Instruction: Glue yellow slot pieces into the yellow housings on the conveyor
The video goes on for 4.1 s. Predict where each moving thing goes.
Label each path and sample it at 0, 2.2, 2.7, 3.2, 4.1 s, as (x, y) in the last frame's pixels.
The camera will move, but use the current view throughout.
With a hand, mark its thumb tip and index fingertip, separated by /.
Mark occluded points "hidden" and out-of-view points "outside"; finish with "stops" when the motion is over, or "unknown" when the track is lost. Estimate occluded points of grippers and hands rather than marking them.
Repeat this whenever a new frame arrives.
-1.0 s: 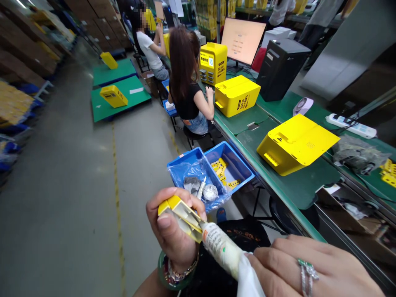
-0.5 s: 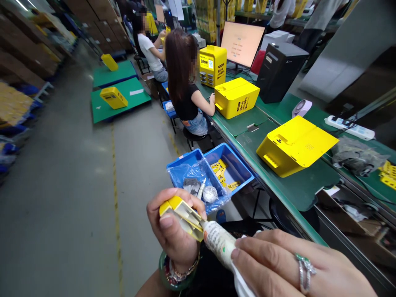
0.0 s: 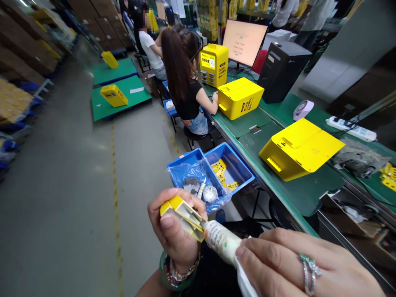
white glue tube: hidden hidden (243, 255) (245, 250) (302, 208)
yellow slot piece: (186, 214) (204, 211) (205, 207) (215, 209) (227, 211)
yellow slot piece: (180, 224) (197, 218) (197, 214) (208, 212) (220, 210)
left hand: (161, 222)/(176, 196) (178, 214)/(193, 192) (182, 210)/(193, 191) unknown

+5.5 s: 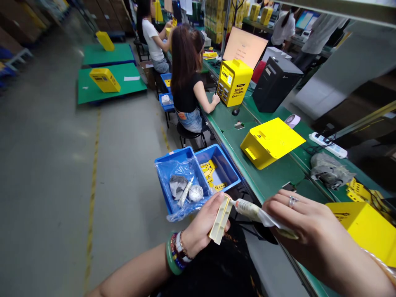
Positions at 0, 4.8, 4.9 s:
white glue tube: (260, 216) (268, 181) (246, 177)
yellow slot piece: (224, 219) (195, 183) (188, 188)
yellow slot piece: (218, 218) (191, 183) (183, 187)
left hand: (224, 193)/(230, 202) (197, 171)/(202, 174) unknown
right hand: (270, 215)/(276, 233) (270, 188)/(270, 182) (248, 180)/(250, 177)

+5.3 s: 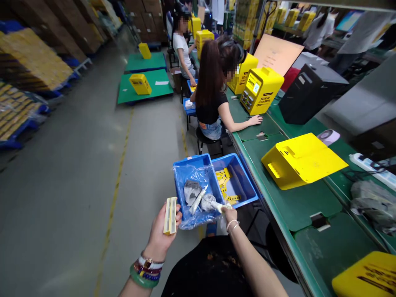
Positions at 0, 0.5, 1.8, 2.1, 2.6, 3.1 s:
yellow slot piece: (173, 215) (182, 214) outside outside outside outside
yellow slot piece: (168, 215) (176, 213) outside outside outside outside
left hand: (173, 205)/(176, 202) (182, 202)/(185, 201) outside outside outside outside

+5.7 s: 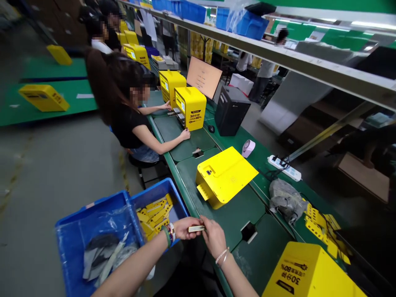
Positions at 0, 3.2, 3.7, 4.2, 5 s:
yellow slot piece: (196, 229) (205, 191) (205, 191) hidden hidden
yellow box housing: (225, 177) (225, 177) (228, 176) (232, 189) (241, 181)
left hand: (204, 221)/(202, 227) (333, 245)/(327, 246) (211, 178)/(215, 179) (231, 169)/(234, 166) (268, 181)/(268, 173)

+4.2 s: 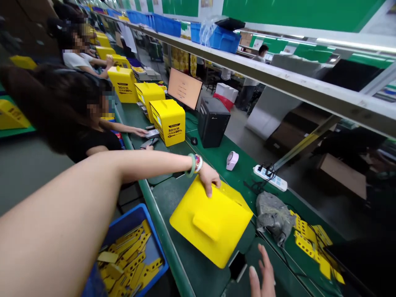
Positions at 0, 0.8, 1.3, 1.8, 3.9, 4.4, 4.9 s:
yellow box housing: (212, 219) (222, 210) (223, 200) stops
grey plastic-wrapped bundle: (274, 216) (274, 216) (269, 212) (265, 208) outside outside outside
left hand: (206, 199)/(210, 193) (247, 214)/(247, 201) (234, 212)/(250, 199) (234, 212)/(250, 198) unknown
right hand: (254, 264)/(261, 246) (272, 224)/(275, 219) unknown

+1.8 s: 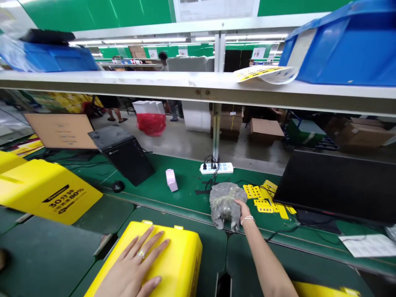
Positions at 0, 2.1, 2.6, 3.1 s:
grey plastic-wrapped bundle: (227, 204) (395, 280) outside outside

